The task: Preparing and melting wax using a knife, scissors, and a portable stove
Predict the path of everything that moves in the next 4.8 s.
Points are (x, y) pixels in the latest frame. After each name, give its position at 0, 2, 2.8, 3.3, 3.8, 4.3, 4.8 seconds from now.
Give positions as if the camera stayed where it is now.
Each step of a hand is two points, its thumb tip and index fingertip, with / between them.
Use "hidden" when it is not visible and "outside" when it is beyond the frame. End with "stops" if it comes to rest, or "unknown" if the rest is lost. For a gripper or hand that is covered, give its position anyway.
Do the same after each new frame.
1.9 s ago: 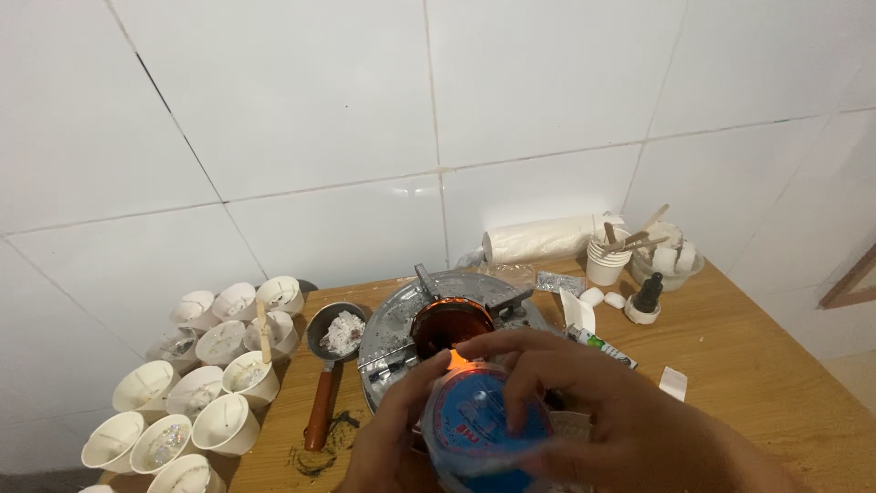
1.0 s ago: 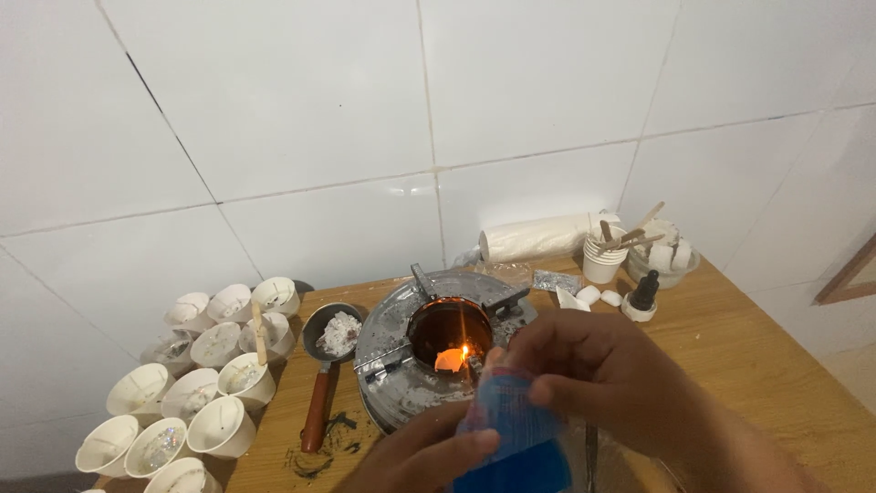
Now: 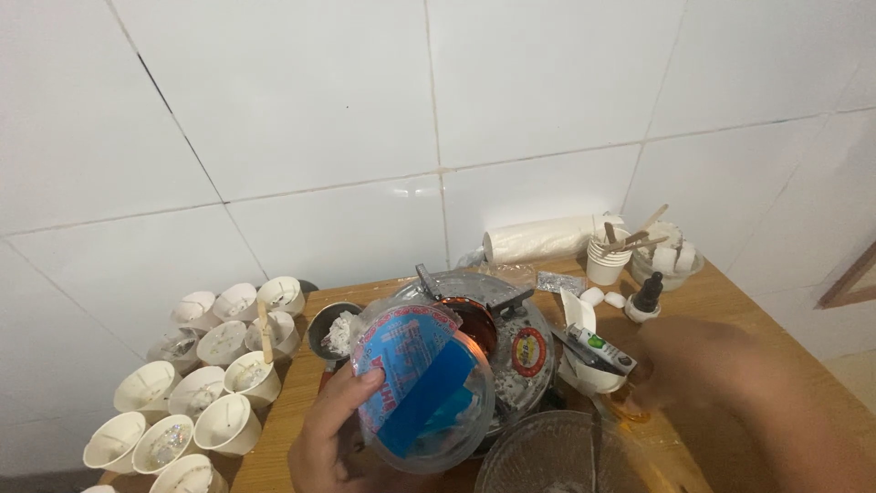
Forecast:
plastic tub of blue gel fuel: (424, 389) (377, 350) (399, 360) (415, 371) (423, 371) (436, 383) (422, 370)
yellow-handled knife: (619, 373) (629, 329) (551, 395) (552, 396) (570, 389) (566, 387) (539, 293)
left hand: (427, 465)/(374, 376) (412, 394)/(329, 347) (430, 405)/(349, 354) (435, 424)/(373, 365) (439, 428)/(382, 357) (448, 446)/(399, 369) (444, 428)/(376, 351)
right hand: (641, 407)/(652, 392) (760, 338)/(717, 314) (538, 426)/(544, 403) (555, 418)/(558, 397) (602, 421)/(591, 396) (573, 391)/(588, 393) (571, 223)/(569, 242)

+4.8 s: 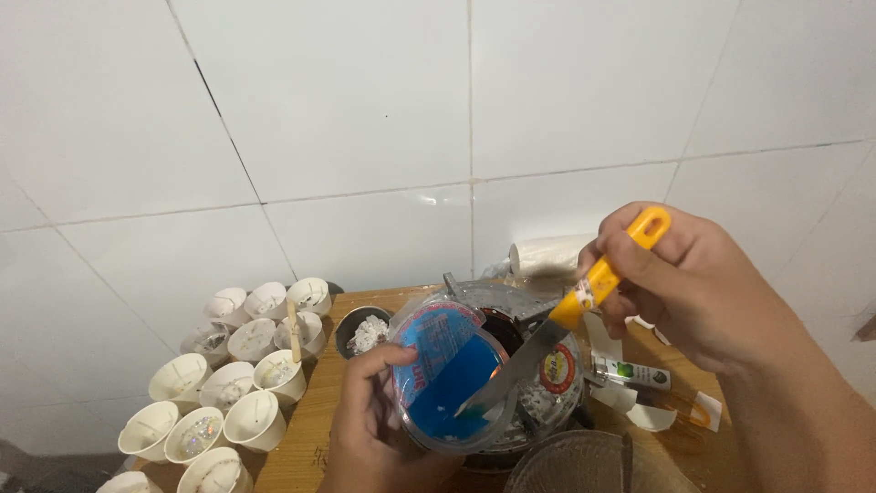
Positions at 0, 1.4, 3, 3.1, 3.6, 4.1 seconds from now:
plastic tub of blue gel fuel: (452, 377) (444, 379) (458, 395) (461, 398) (469, 410) (460, 396)
yellow-handled knife: (572, 307) (607, 400) hidden (583, 417) (629, 362) (635, 376)
left hand: (471, 436)/(407, 354) (471, 427)/(403, 365) (457, 449)/(421, 387) (471, 453)/(425, 391) (459, 465)/(432, 403) (456, 477)/(413, 385)
right hand: (608, 239)/(605, 258) (636, 405)/(650, 384) unknown

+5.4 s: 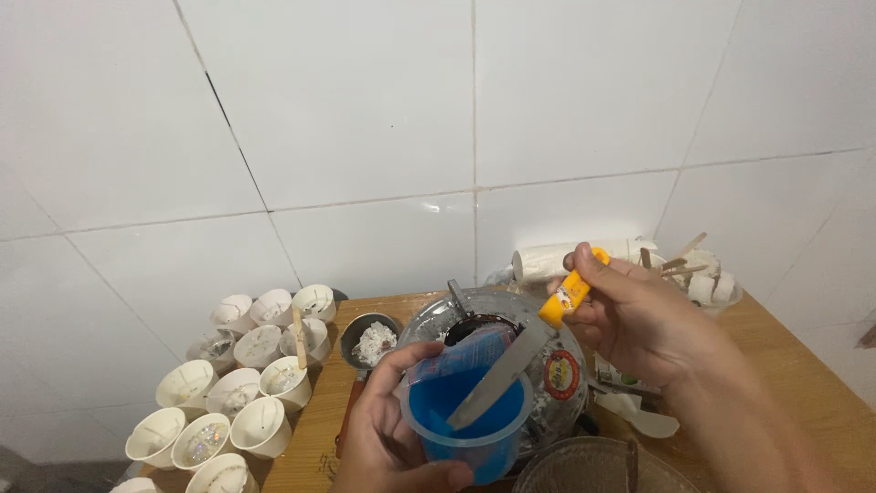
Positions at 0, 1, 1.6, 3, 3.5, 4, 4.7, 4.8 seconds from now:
plastic tub of blue gel fuel: (465, 408) (366, 344) (372, 344) (372, 348) (387, 351) (439, 378) (563, 469) (564, 469)
yellow-handled knife: (541, 326) (617, 265) (572, 298) (570, 312) (642, 266) (726, 285) (659, 381) (665, 386)
left hand: (471, 466)/(440, 347) (405, 383)/(314, 327) (411, 385)/(320, 328) (413, 389)/(320, 330) (429, 395)/(335, 337) (492, 399)/(372, 346) outside/(525, 461) outside/(521, 457)
right hand: (577, 245)/(573, 267) (663, 205)/(661, 232) (594, 238)/(597, 254) (593, 288)/(587, 289) (688, 226)/(688, 236) (785, 286)/(794, 294) (598, 478)/(596, 451) (606, 475)/(602, 453)

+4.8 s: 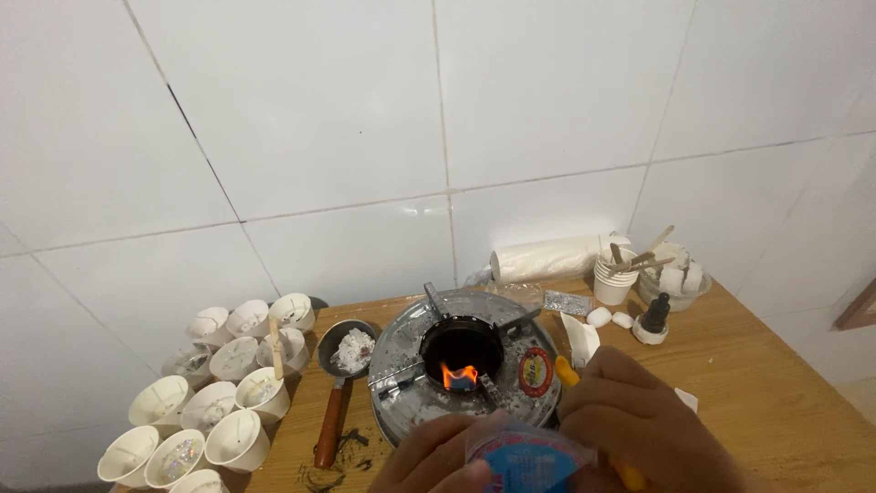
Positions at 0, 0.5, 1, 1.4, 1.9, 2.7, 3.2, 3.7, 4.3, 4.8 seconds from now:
plastic tub of blue gel fuel: (527, 463) (710, 342) (698, 359) (697, 358) (713, 350) stops
yellow-handled knife: (568, 374) (818, 328) (752, 327) (745, 325) (796, 372) (658, 376) (666, 409) stops
torn white paper cup piece: (627, 414) (627, 414) (627, 414) (627, 414) (627, 414) (627, 414) (627, 406) (534, 320) (454, 373) (454, 373)
left hand: outside/(488, 453) (465, 456)/(456, 430) (417, 418)/(409, 394) (374, 378)/(372, 366) (371, 367)/(362, 349) (377, 371)/(368, 356) (374, 369)/(367, 356) (343, 358)/(343, 349) (331, 386)/(311, 401) (340, 432)/(322, 434)
right hand: (565, 466)/(566, 445) (741, 342)/(760, 343) (729, 339)/(757, 358) (727, 333)/(744, 335) (838, 421)/(826, 413) (667, 424)/(659, 404) (649, 414)/(645, 416) (565, 340)/(551, 333) (612, 314)/(594, 318) (606, 338)/(586, 329)

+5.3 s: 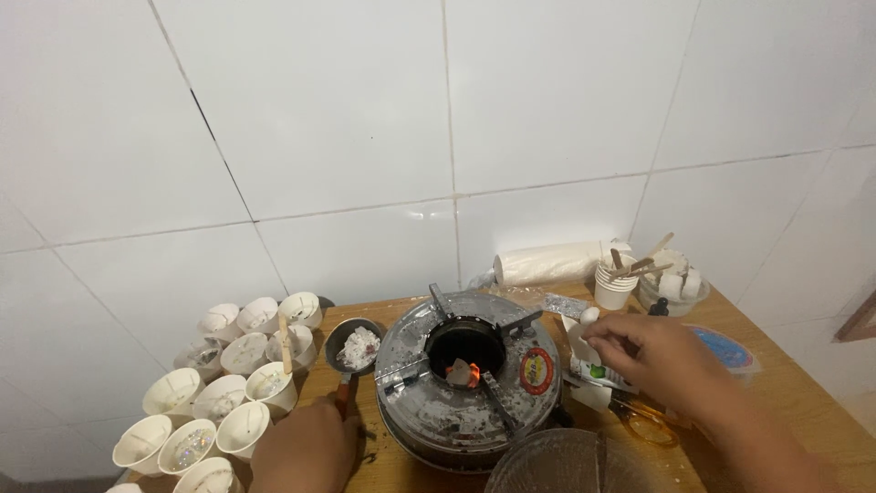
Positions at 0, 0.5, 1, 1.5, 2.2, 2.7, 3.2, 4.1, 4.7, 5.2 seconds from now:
small wax pan with wooden handle: (353, 356) (358, 346) (361, 289) (416, 313) (410, 307) (414, 311) stops
left hand: (351, 418)/(340, 425) (342, 386)/(323, 397) (336, 361)/(323, 355) (379, 377)/(370, 371) (376, 374)/(365, 365) (379, 376)/(367, 368) (386, 377)/(371, 367) stops
right hand: (597, 347)/(588, 345) (590, 347)/(621, 364) (590, 353)/(603, 367) (563, 402)/(581, 395) (558, 422)/(573, 423) (561, 411)/(566, 408) (558, 412)/(571, 412) (558, 410)/(584, 413) (560, 403)/(598, 413) (565, 404)/(592, 406)

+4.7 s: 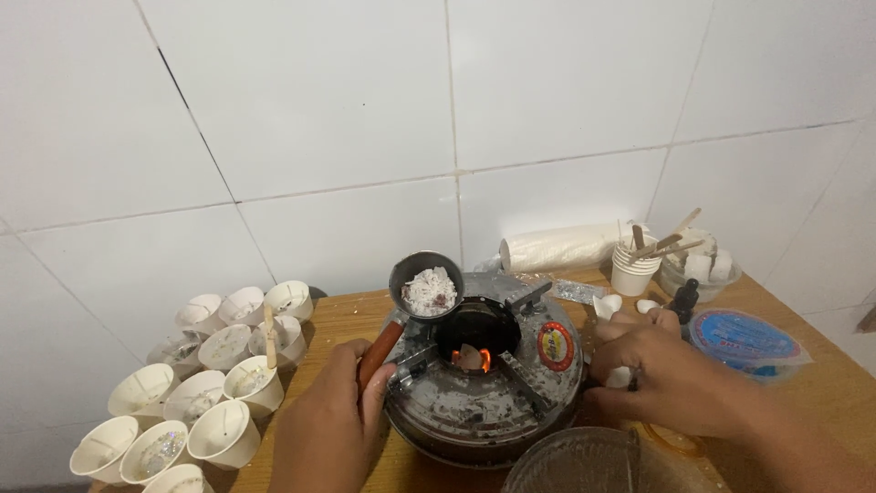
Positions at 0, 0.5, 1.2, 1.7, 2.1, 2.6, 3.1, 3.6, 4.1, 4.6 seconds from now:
small wax pan with wooden handle: (419, 299) (418, 298) (417, 298) (416, 298) (414, 299) (410, 298) (410, 298) (431, 296) (454, 330) (457, 334)
left hand: (388, 372)/(369, 354) (387, 373)/(371, 357) (386, 372)/(368, 358) (385, 372)/(366, 362) (378, 368)/(365, 355) (377, 370)/(363, 358) (377, 368)/(364, 359) (381, 372)/(375, 346) (394, 375)/(392, 354) (393, 373)/(379, 343)
right hand: (581, 397)/(627, 407) (587, 397)/(618, 399) (598, 385)/(611, 393) (593, 382)/(602, 387) (597, 382)/(598, 383) (593, 384)/(595, 382) (595, 379)/(594, 382) stops

